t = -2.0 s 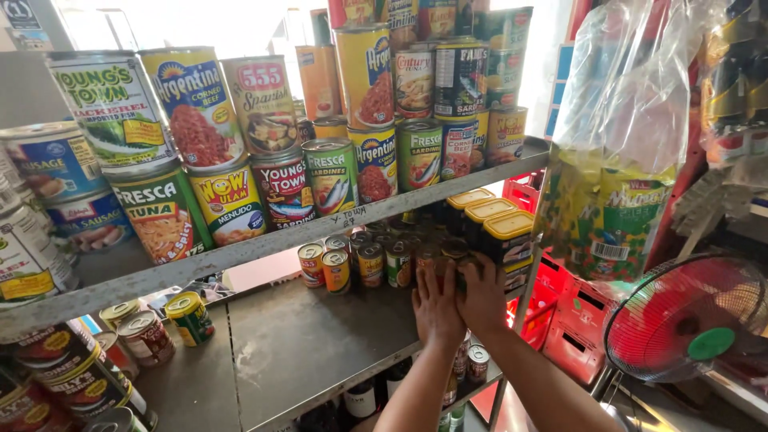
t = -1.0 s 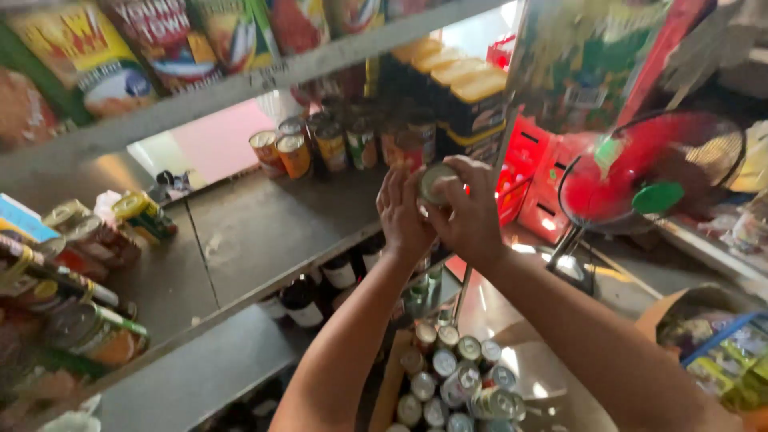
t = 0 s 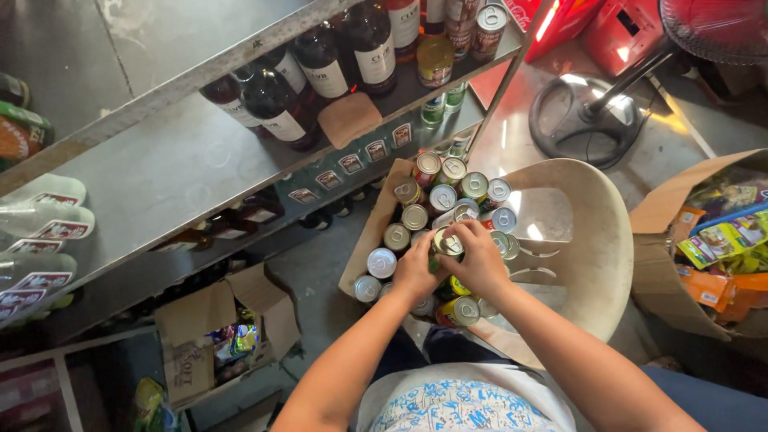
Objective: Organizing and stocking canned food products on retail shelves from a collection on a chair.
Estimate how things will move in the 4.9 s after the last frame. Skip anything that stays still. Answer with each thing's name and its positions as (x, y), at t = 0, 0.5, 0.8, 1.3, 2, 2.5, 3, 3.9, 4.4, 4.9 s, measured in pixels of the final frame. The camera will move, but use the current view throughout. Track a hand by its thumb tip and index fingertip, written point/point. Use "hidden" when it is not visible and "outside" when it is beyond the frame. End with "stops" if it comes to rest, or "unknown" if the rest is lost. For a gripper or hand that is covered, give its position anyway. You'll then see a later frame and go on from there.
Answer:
left hand: (452, 263)/(437, 228) (456, 264)/(448, 229) (460, 265)/(449, 233) (458, 273)/(450, 241) (454, 273)/(444, 238) (446, 273)/(437, 237) (443, 276)/(434, 237) (449, 192)/(444, 150) outside outside
right hand: (441, 260)/(449, 237) (451, 260)/(460, 238) (455, 256)/(462, 236) (470, 256)/(474, 242) (507, 242)/(515, 233) (491, 258)/(504, 236) (499, 243)/(499, 237) (456, 187)/(470, 159) outside outside

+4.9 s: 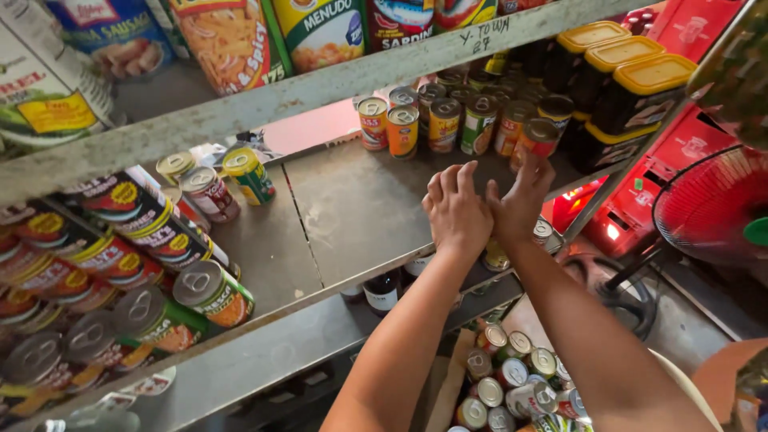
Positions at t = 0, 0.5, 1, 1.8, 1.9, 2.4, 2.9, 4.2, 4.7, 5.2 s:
red can with plain gold lid: (535, 143) (537, 146) (532, 145) (375, 189) (341, 195) (271, 233) (263, 244) (253, 242) stops
small orange can: (402, 131) (402, 131) (402, 131) (402, 131) (402, 131) (402, 131) (402, 131) (415, 133) (429, 152) (419, 303)
left hand: (482, 195)/(470, 161) (475, 202)/(464, 175) (471, 200)/(460, 177) (367, 223)/(345, 183) (342, 239)/(312, 197) (299, 285)/(249, 246) (342, 276)/(297, 240) (425, 146)/(408, 133) (440, 154)/(426, 145) (435, 323)/(405, 279)
right hand: (492, 182)/(524, 144) (486, 187)/(532, 143) (510, 155)/(564, 122) (362, 202)/(378, 155) (329, 212)/(343, 164) (267, 249)/(276, 203) (298, 249)/(290, 231) (444, 175)/(462, 140) (428, 181)/(457, 133) (407, 310)/(427, 267)

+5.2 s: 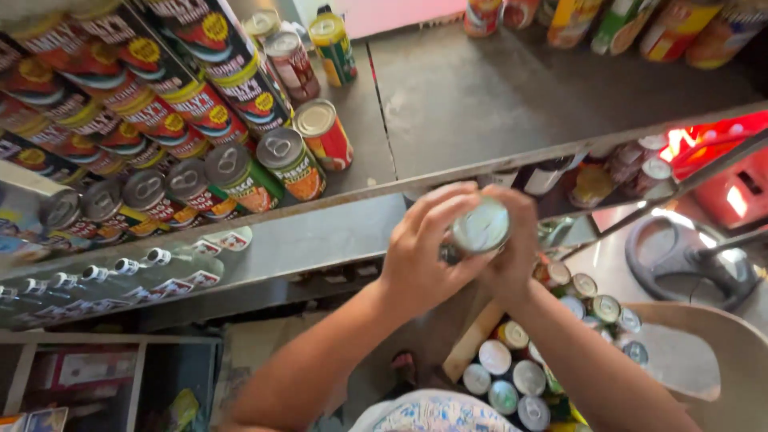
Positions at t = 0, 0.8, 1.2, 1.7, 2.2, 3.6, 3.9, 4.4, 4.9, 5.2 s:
small orange can: (478, 227) (391, 230) (392, 228) (387, 217) stops
small green and white can: (624, 24) (624, 24) (624, 24) (624, 24) (624, 24) (617, 67) (589, 126) (397, 263) (352, 230) (352, 226)
left hand: (489, 251)/(469, 198) (399, 235)/(383, 214) (399, 232)/(381, 214) (445, 220)/(452, 206) (612, 114)/(626, 86) (619, 92)/(610, 65) (585, 146)/(575, 132) (409, 275)/(385, 246) (359, 237)/(341, 215) (362, 234)/(341, 212)
right hand: (460, 234)/(493, 194) (400, 264)/(408, 225) (399, 266)/(407, 227) (440, 242)/(439, 233) (590, 116)/(592, 108) (619, 90)/(654, 49) (560, 148)/(611, 99) (412, 275)/(410, 241) (365, 268)/(373, 233) (368, 275)/(378, 237)

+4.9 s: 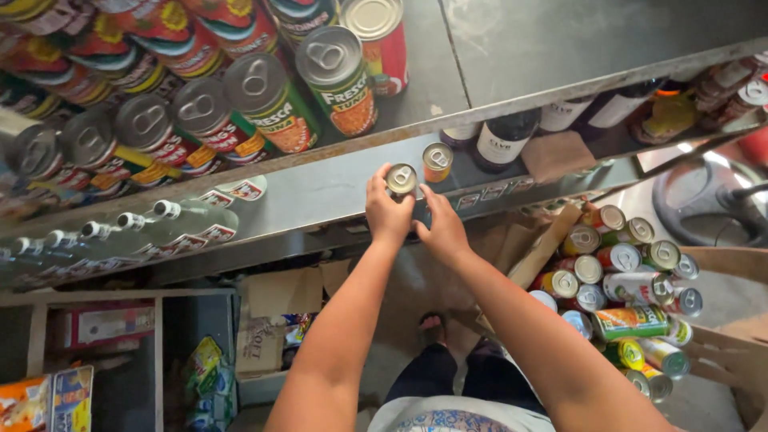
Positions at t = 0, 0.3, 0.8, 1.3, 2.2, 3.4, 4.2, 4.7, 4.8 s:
small green and white can: (401, 182) (398, 177) (409, 165) stops
small yellow-orange can: outside outside outside outside outside (573, 193) (443, 186) (438, 182) (432, 185)
left hand: (409, 190)/(387, 164) (410, 186)/(385, 161) (442, 197)/(436, 173) (673, 99)/(704, 63) outside (591, 217)/(588, 165) (455, 195)/(434, 163) (435, 200)/(420, 172) (431, 202)/(417, 176)
right hand: (414, 225)/(423, 185) (416, 232)/(427, 188) (442, 208)/(446, 177) (653, 97)/(658, 71) outside (558, 184)/(588, 149) (454, 201)/(457, 170) (435, 200)/(451, 170) (430, 202)/(443, 174)

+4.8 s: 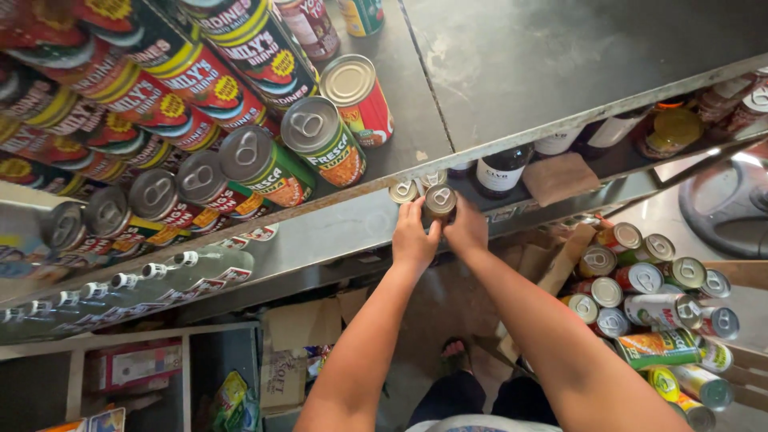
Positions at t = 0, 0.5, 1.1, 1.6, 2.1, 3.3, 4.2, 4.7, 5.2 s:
small yellow-orange can: (439, 204) (434, 187) (434, 187) (434, 187) (434, 187) (434, 187) (408, 183) (417, 191) (417, 191)
small 555 can: outside outside outside outside outside (477, 235) (441, 181) (447, 186) (447, 186)
left hand: (439, 222)/(423, 197) (512, 218)/(525, 202) outside outside outside (477, 253)/(464, 211) (408, 196)/(416, 168) (525, 208)/(537, 173) outside
right hand: (439, 219)/(451, 191) (486, 198)/(487, 176) outside (607, 22)/outside (594, 24)/outside (468, 249)/(478, 213) (433, 192)/(451, 165) (539, 189)/(530, 167) outside

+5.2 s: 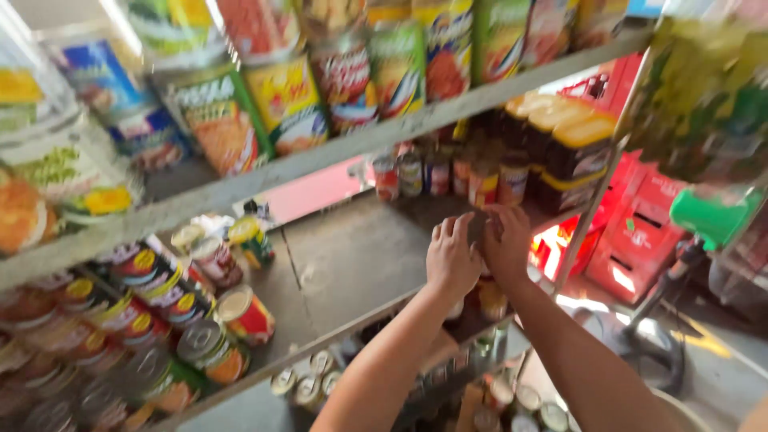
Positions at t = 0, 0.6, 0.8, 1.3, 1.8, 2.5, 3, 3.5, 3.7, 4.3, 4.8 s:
red and yellow can: (482, 185) (479, 182) (480, 185) (476, 197) (466, 275) (366, 366) (357, 353) (342, 361) (339, 365) stops
left hand: (476, 246)/(472, 211) (472, 209)/(478, 178) (475, 208)/(470, 184) (484, 208)/(466, 203) (472, 292)/(458, 270) (347, 376)/(339, 351) (338, 373)/(334, 349) (314, 383)/(318, 353) (319, 389)/(317, 355) (360, 384)/(356, 356) (471, 253)/(467, 222)
right hand: (492, 222)/(488, 207) (490, 205)/(496, 171) (486, 205)/(502, 171) (483, 211)/(489, 180) (461, 281)/(474, 253) (359, 385)/(370, 355) (356, 365)/(366, 340) (340, 377)/(356, 345) (339, 381)/(353, 348) (357, 369)/(357, 341) (479, 233)/(484, 213)

